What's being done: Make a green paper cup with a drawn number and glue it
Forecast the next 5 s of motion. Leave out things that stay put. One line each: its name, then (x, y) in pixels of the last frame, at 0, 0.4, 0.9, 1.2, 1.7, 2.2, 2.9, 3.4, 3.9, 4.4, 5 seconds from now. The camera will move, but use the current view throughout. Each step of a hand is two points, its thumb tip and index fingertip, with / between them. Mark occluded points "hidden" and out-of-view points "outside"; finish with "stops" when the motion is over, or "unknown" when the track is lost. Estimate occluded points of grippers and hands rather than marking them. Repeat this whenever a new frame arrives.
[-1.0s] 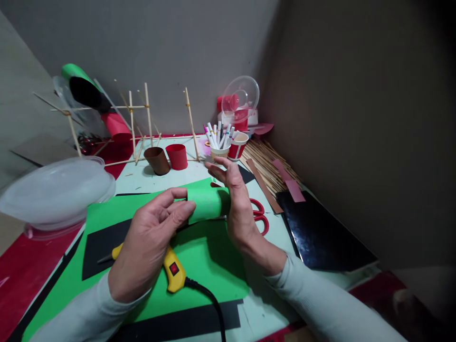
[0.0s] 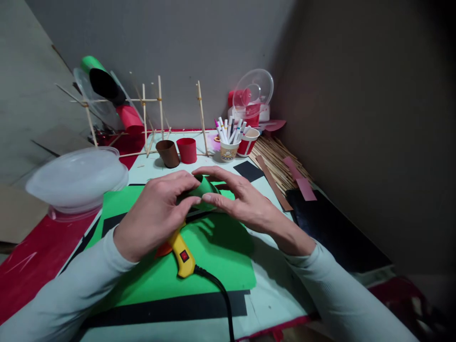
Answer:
green paper tube: (202, 193) (227, 182) (228, 168) (215, 156) (208, 158) (210, 158) (203, 175) (194, 178) (182, 183) (180, 182) (185, 196)
left hand: (204, 196)/(204, 197) (223, 182)/(222, 187) (226, 168)/(229, 172) (215, 155)/(214, 158) (216, 160)/(213, 156) (216, 157)/(217, 158) (164, 181)/(169, 178) (167, 181)/(172, 179) (175, 190)/(176, 185) (179, 191)/(178, 188) (181, 205)/(181, 174)
right hand: (203, 196)/(190, 176) (273, 134)/(271, 131) (276, 136)/(266, 137) (275, 136)/(265, 137) (264, 144)/(252, 143) (260, 146)/(251, 145) (211, 181)/(206, 164) (218, 174)/(197, 166) (224, 156)/(220, 162) (192, 189)/(191, 187) (198, 201)/(201, 209)

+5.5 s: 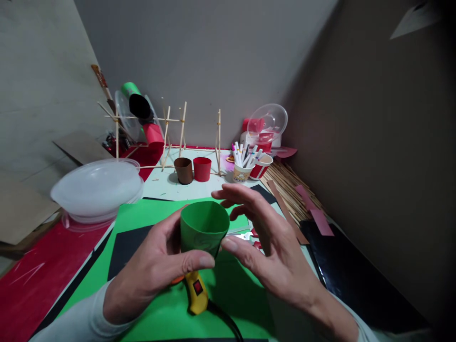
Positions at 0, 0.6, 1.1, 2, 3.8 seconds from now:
green paper tube: (204, 231) (203, 229) (234, 196) (226, 207) (209, 203)
left hand: (218, 251)/(218, 211) (223, 257)/(220, 215) (187, 205)/(182, 193) (189, 207)/(186, 196) (200, 209)/(201, 216)
right hand: (218, 239)/(222, 190) (207, 245)/(204, 240) (237, 199)/(238, 199) (231, 214)/(226, 211) (225, 220)/(231, 181)

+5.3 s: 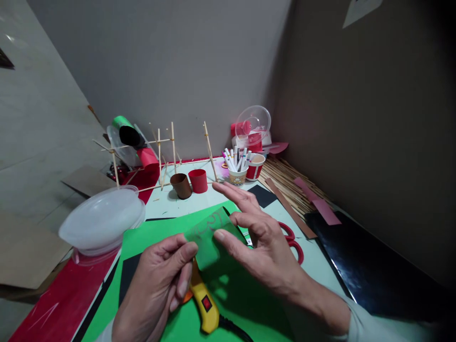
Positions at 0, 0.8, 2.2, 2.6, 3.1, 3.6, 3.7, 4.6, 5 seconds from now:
green paper tube: (214, 237) (212, 225) (203, 226) (205, 229) (204, 230) (205, 231) (202, 235) (201, 234) (218, 230)
left hand: (203, 236)/(193, 250) (201, 241)/(194, 242) (165, 228)/(172, 244) (176, 229)/(183, 243) unknown
right hand: (214, 231)/(234, 244) (217, 220)/(225, 238) (214, 232)/(207, 219) (209, 237)/(206, 237) (206, 240)/(208, 240) (207, 241)/(217, 252) (208, 243)/(221, 255) (198, 275)/(213, 190) (200, 259)/(204, 213)

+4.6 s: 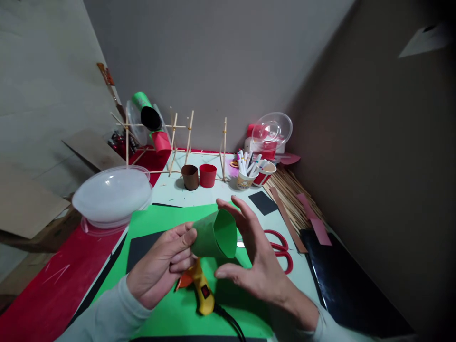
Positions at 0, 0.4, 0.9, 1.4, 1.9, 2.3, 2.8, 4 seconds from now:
green paper tube: (214, 235) (232, 235) (229, 255) (231, 257) (211, 237) (216, 240) (213, 241) (192, 230)
left hand: (202, 228)/(195, 231) (214, 235)/(212, 254) (201, 230)/(209, 222) (211, 248)/(217, 255) (201, 234)/(196, 241) (205, 238)/(205, 241) (201, 236)/(202, 237) (165, 216)/(177, 217)
right hand: (212, 274)/(232, 197) (216, 261)/(217, 215) (240, 251)/(205, 260) (244, 235)/(199, 275) (227, 241)/(215, 211) (221, 242)/(209, 221) (213, 245)/(211, 222) (220, 232)/(218, 248)

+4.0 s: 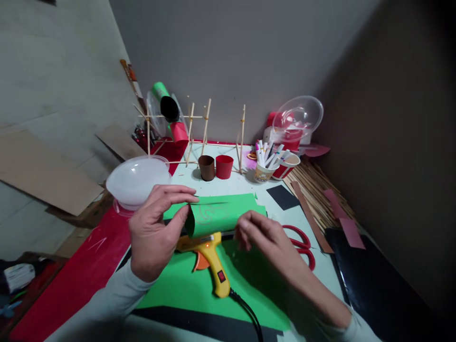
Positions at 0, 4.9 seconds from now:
green paper tube: (210, 217) (192, 217)
yellow hot glue gun: (208, 254) (277, 214)
right hand: (238, 221)/(234, 236) (270, 231)/(258, 228)

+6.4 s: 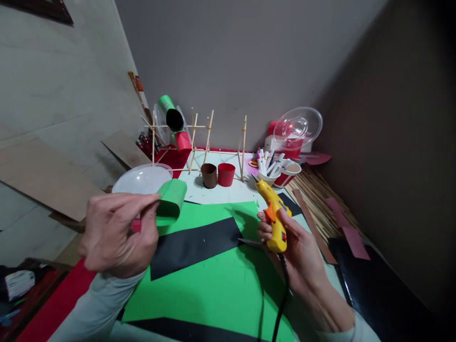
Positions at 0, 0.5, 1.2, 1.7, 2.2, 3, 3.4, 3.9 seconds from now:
green paper tube: hidden hidden (195, 215) (227, 248) (242, 219) stops
yellow hot glue gun: (274, 208) (250, 229) (240, 236) (243, 255) stops
right hand: (279, 206)/(269, 209) (244, 227)/(243, 252) (241, 236)/(230, 244) (247, 234)/(247, 215) (247, 222)/(258, 196) (249, 224)/(258, 200) (259, 220)/(256, 203) (260, 219)/(253, 202)

